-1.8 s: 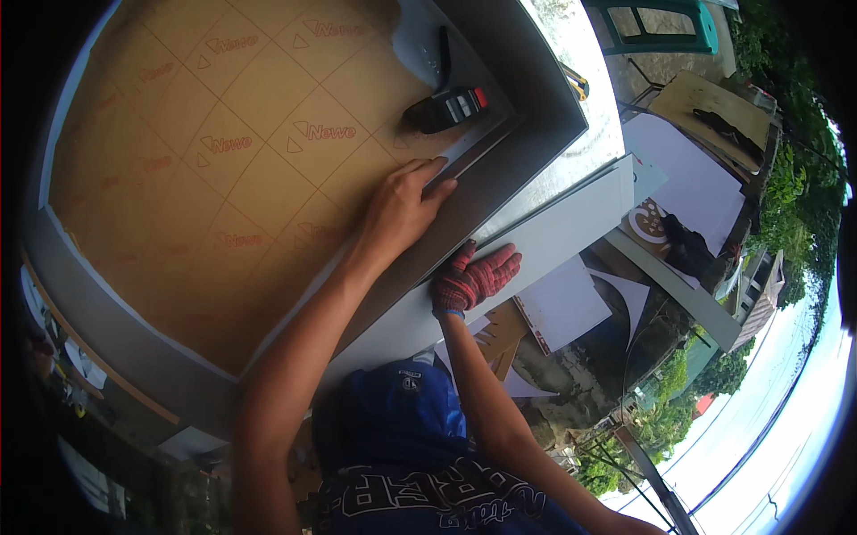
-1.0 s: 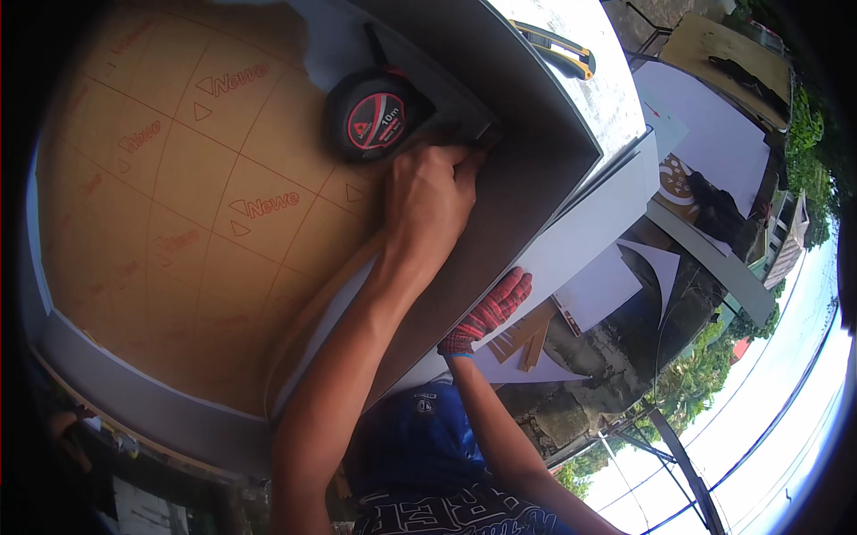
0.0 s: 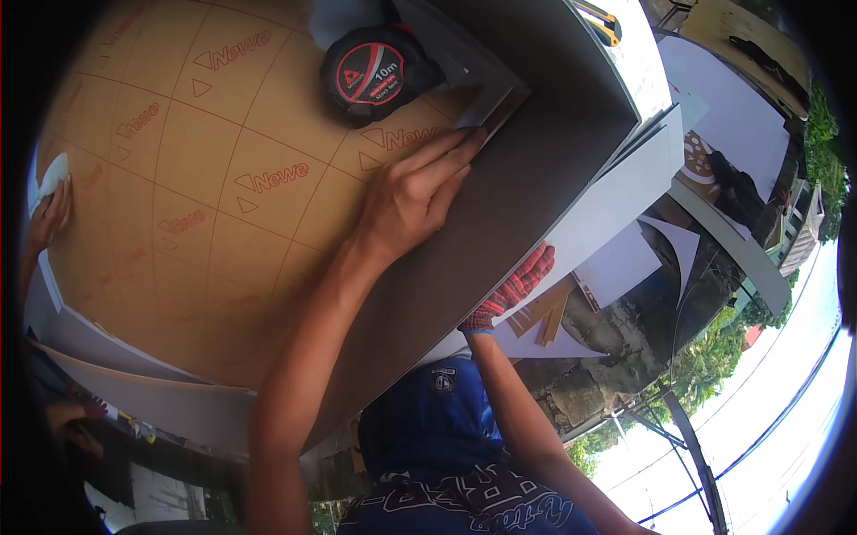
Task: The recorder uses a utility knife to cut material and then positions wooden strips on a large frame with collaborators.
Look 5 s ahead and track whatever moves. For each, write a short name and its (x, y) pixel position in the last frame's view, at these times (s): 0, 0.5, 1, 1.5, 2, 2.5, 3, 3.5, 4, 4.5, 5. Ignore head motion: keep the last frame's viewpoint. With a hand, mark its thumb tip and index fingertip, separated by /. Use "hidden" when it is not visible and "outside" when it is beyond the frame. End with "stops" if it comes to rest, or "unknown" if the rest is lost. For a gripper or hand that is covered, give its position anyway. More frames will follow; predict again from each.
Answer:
long tan paper-backed strip: (462, 144) (362, 256) (383, 259) (344, 270) (326, 276) (265, 264) (460, 501) (347, 362) (337, 359) (331, 343) (334, 360)
left hand: (461, 166)/(480, 135) (329, 308)/(346, 274) (332, 342)/(339, 305) (318, 345)/(317, 316) (310, 315)/(305, 290) (276, 364)/(264, 348) (399, 501)/(399, 520) (348, 371)/(345, 361) (333, 364)/(322, 358) (270, 394)/(256, 399) (304, 391)/(286, 395)
right hand: (489, 249)/(546, 244) (486, 237)/(531, 230) (482, 238)/(523, 232) (487, 233)/(542, 229) (483, 229)/(538, 224) (472, 205)/(525, 200) (504, 199)/(515, 175) (478, 255)/(470, 263) (432, 294)/(433, 282) (475, 282)/(472, 277) (412, 296)/(432, 284)

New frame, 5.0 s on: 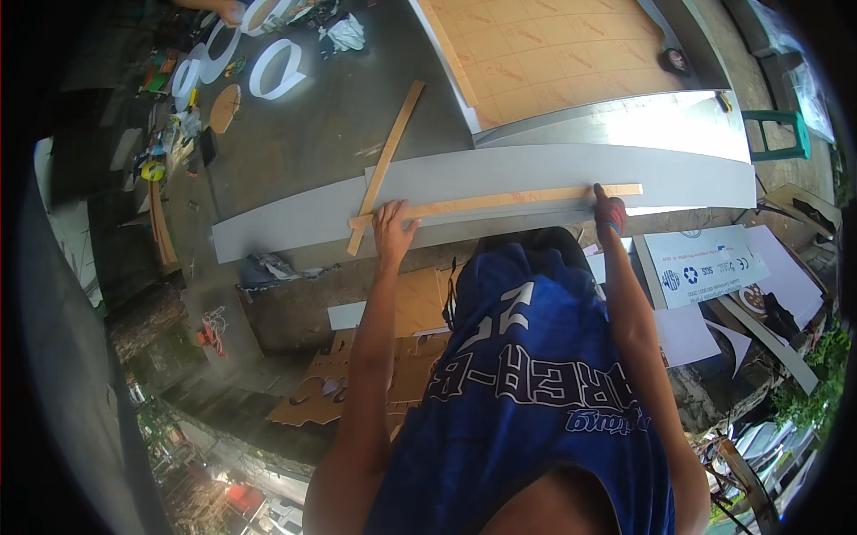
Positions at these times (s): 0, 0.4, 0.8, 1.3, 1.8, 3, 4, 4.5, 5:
long tan paper-backed strip: (489, 201) (498, 213) (555, 189) (628, 157) (816, 138) (462, 206) (337, 143) (309, 153) (309, 159)
silver metal utility knife: hidden hidden hidden hidden hidden (195, 277) (195, 277) (195, 293) (241, 224)
left hand: (410, 218)/(395, 200) (421, 241)/(418, 221) (440, 248)/(435, 237) (503, 235)/(500, 219) (537, 229)/(535, 207) (318, 277)/(306, 273) (208, 287)/(208, 284) (205, 297)/(206, 299) (251, 233)/(246, 233)
right hand: (599, 187)/(603, 204) (592, 183)/(598, 200) (671, 153)/(654, 146) (789, 140)/(769, 129) (825, 161)/(811, 140) (404, 209)/(425, 210) (318, 168)/(321, 160) (276, 186)/(275, 180) (263, 199)/(260, 190)

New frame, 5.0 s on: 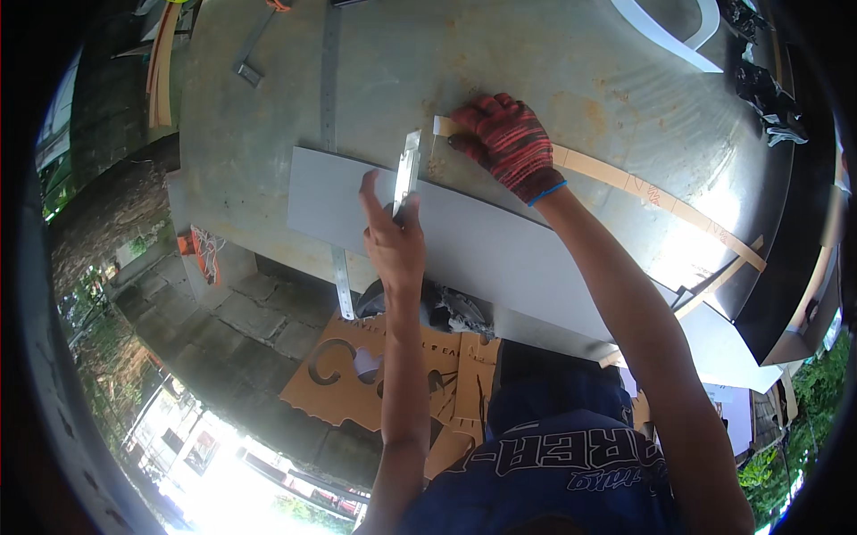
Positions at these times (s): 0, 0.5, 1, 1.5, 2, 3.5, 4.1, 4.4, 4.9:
long tan paper-backed strip: (629, 183) (616, 176) (604, 172) (600, 171) (600, 169) (587, 177) stops
silver metal utility knife: (406, 177) (430, 146) (436, 148) (429, 174) (416, 174) (428, 164) stops
left hand: (408, 196)/(395, 187) (420, 185)/(418, 137) (435, 195)/(432, 132) (434, 221)/(427, 156) (413, 198)/(396, 160) (422, 199)/(422, 148) stops

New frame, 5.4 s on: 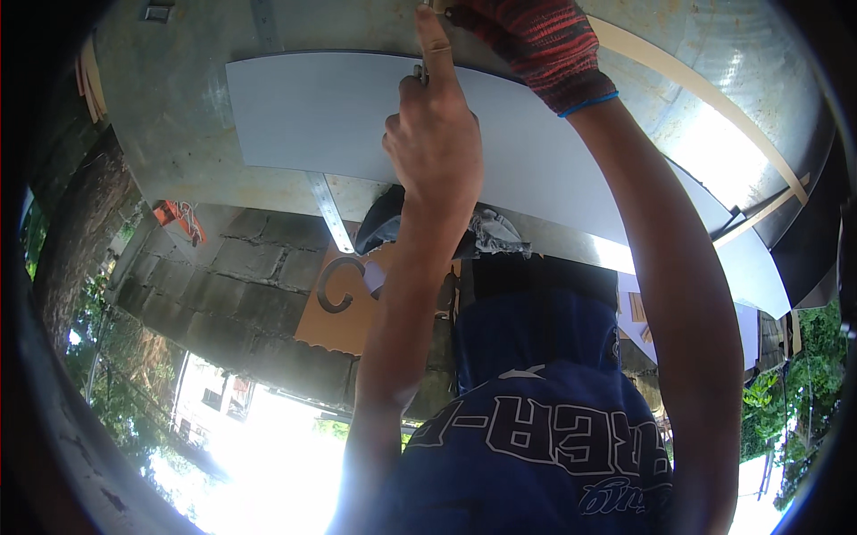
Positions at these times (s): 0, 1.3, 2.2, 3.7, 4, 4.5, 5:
silver metal utility knife: (422, 70) (415, 36) (428, 117) (415, 83) (412, 82) (408, 76) (413, 106)
left hand: (433, 98)/(421, 17) (416, 100)/(400, 27) (441, 141)/(418, 61) (435, 115)/(411, 27) (426, 95)/(421, 27) (422, 114)/(409, 34) (432, 137)/(410, 59)
right hand: (461, 13)/outside outside outside unknown

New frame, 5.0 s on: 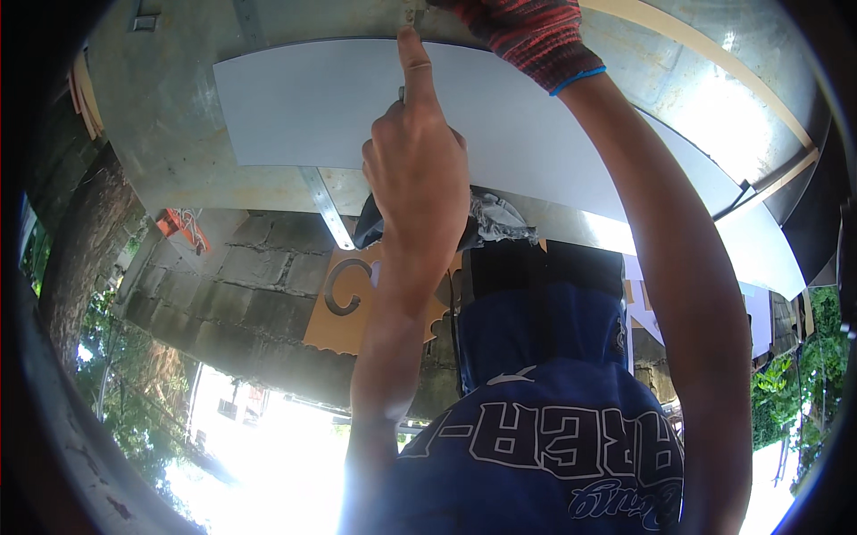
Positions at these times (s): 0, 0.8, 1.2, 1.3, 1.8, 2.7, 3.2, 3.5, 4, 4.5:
silver metal utility knife: (403, 91) (397, 49) (407, 91) (404, 40) (393, 42) (392, 38) (403, 52) (404, 54) (402, 18) (397, 16)
left hand: (425, 121)/(396, 43) (418, 86)/(391, 6) (432, 126)/(398, 49) (421, 114)/(387, 32) (411, 81)/(386, 3) (409, 72)/outside (418, 78)/outside (420, 90)/(398, 4) (409, 75)/(388, 9) (401, 65)/(383, 11)

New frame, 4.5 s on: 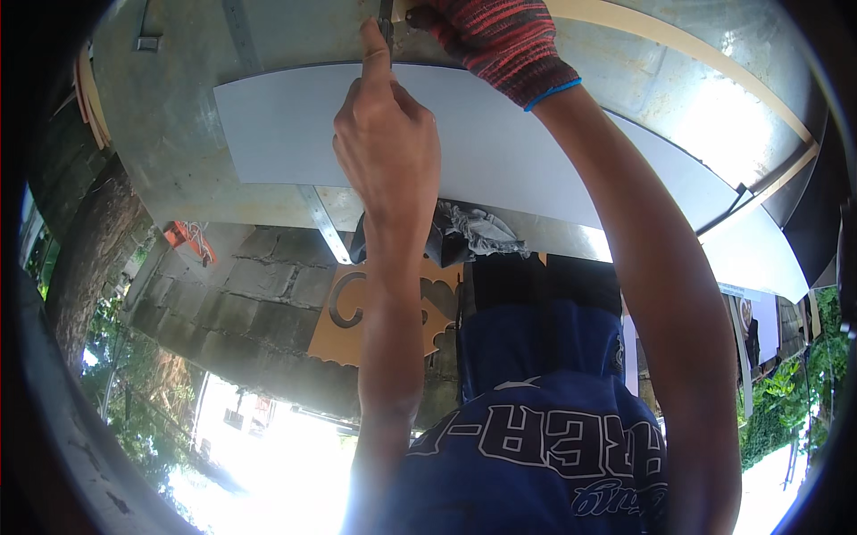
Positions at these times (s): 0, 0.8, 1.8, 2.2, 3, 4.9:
long tan paper-backed strip: (643, 25) (632, 21) (617, 15) (632, 26) stops
silver metal utility knife: (386, 37) (332, 44) (382, 55) (447, 63) (505, 119) (537, 118)
left hand: (391, 85)/(372, 33) (338, 69)/(329, 67) (388, 91)/(384, 94) (449, 115)/(437, 82) (503, 151)/(503, 135) (530, 152)/(513, 173)
right hand: (422, 16)/outside (431, 13)/outside (427, 0)/outside (477, 85)/(456, 49) (527, 144)/(507, 99) (564, 131)/(519, 93)

